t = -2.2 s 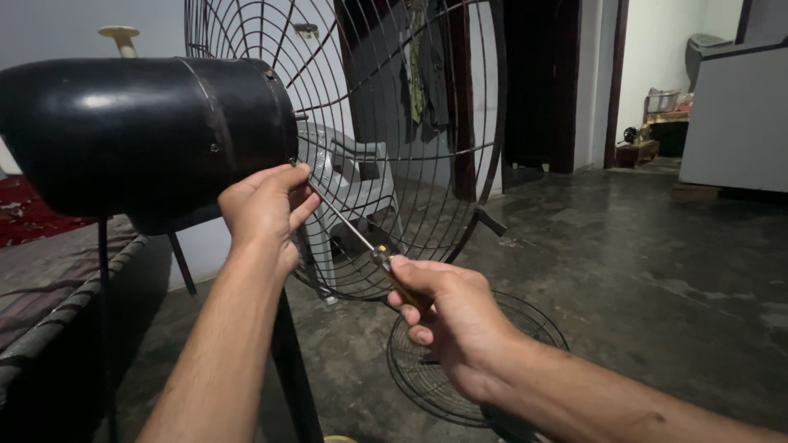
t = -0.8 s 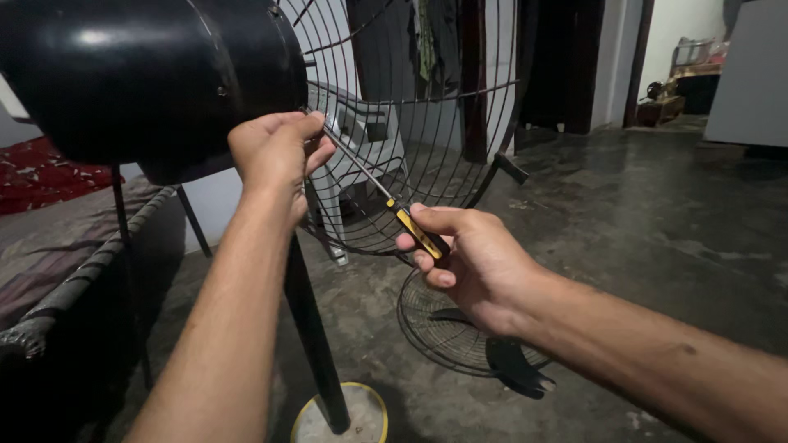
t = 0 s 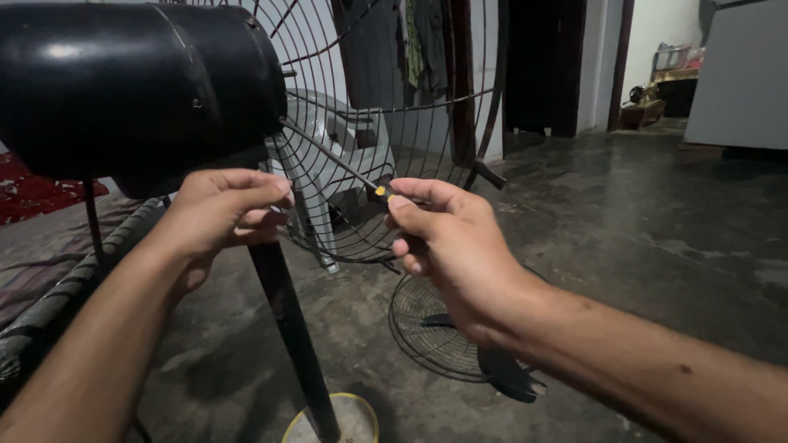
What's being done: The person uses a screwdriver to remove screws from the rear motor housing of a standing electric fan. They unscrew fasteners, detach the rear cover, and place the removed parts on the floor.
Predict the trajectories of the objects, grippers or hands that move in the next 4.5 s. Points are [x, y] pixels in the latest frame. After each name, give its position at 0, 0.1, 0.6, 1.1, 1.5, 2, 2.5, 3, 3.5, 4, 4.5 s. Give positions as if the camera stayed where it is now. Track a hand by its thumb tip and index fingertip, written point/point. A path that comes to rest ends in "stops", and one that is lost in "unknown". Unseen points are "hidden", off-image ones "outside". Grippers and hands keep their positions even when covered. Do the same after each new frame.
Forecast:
yellow and black screwdriver: [367, 185] [368, 184] [366, 193] [363, 197] [362, 193] [356, 192] [354, 190] [356, 200] [361, 219] [358, 207] [349, 217]
left hand: [284, 185]/[291, 190] [290, 183]/[298, 191] [334, 152]/[339, 168] [328, 155]/[332, 166] [326, 150]/[329, 165] [320, 146]/[326, 159] [313, 145]/[318, 154] [310, 141]/[316, 146] [262, 97]/[277, 106] [264, 108]/[281, 97] [245, 99]/[266, 99]
right hand: [394, 200]/[387, 188] [402, 193]/[388, 191] [377, 207]/[379, 190] [389, 207]/[380, 218] [380, 208]/[379, 218] [376, 210]/[373, 208] [375, 205]/[370, 216] [384, 209]/[376, 226] [388, 219]/[382, 229] [387, 220]/[376, 208] [204, 416]/[240, 72]

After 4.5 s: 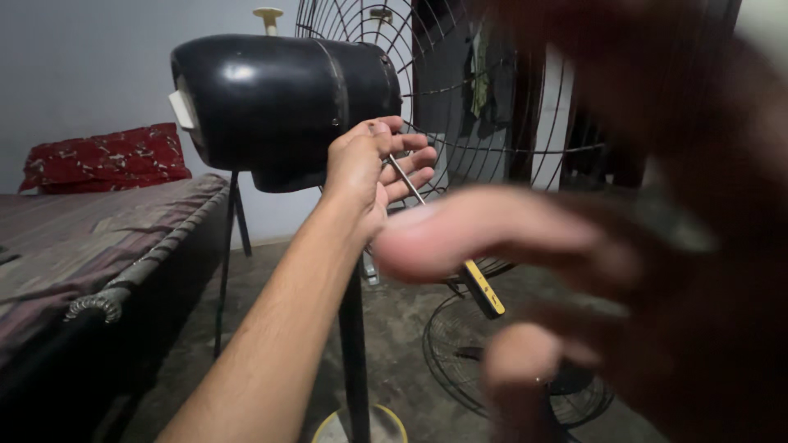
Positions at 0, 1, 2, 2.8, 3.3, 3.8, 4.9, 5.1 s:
yellow and black screwdriver: [448, 240] [438, 242] [449, 254] [457, 243] [458, 231] [464, 223] stops
left hand: [382, 123]/[397, 124] [383, 129]/[399, 124] [393, 137]/[412, 136] [384, 135]/[390, 138] [380, 129]/[385, 139] [379, 130]/[388, 143] [381, 136]/[388, 153] [385, 135]/[389, 154]
right hand: [524, 384]/[510, 124] [511, 330]/[528, 142] [474, 328]/[481, 147] [462, 257]/[454, 254] [486, 233]/[466, 245] [482, 227]/[462, 234] [472, 224]/[462, 218] [475, 229]/[465, 212]

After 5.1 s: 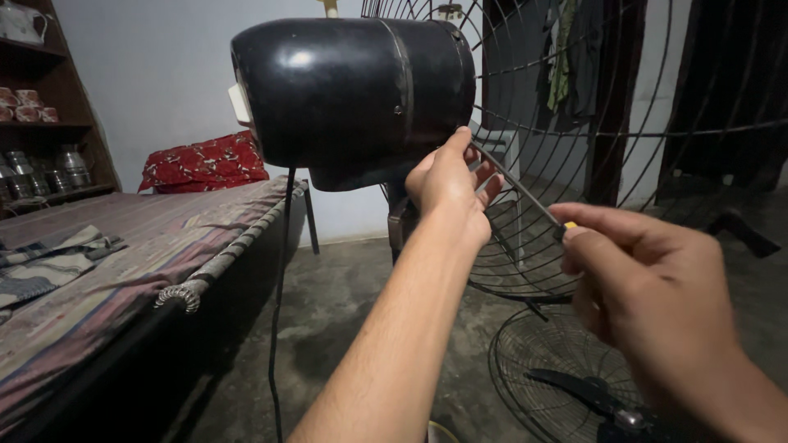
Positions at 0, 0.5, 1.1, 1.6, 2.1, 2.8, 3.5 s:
yellow and black screwdriver: [558, 225] [557, 222] [548, 237] [534, 242] [525, 249] [516, 250] [514, 256]
left hand: [462, 129]/[466, 149] [467, 128]/[472, 141] [469, 129]/[475, 142] [475, 140]/[474, 135] [487, 149]/[478, 134] [486, 156]/[468, 138] [479, 158]/[464, 135]
right hand: [574, 236]/[558, 216] [574, 232]/[565, 209] [558, 267]/[561, 232] [568, 263]/[559, 257] [555, 288]/[553, 289] [563, 282]/[536, 292] [559, 305]/[542, 311]

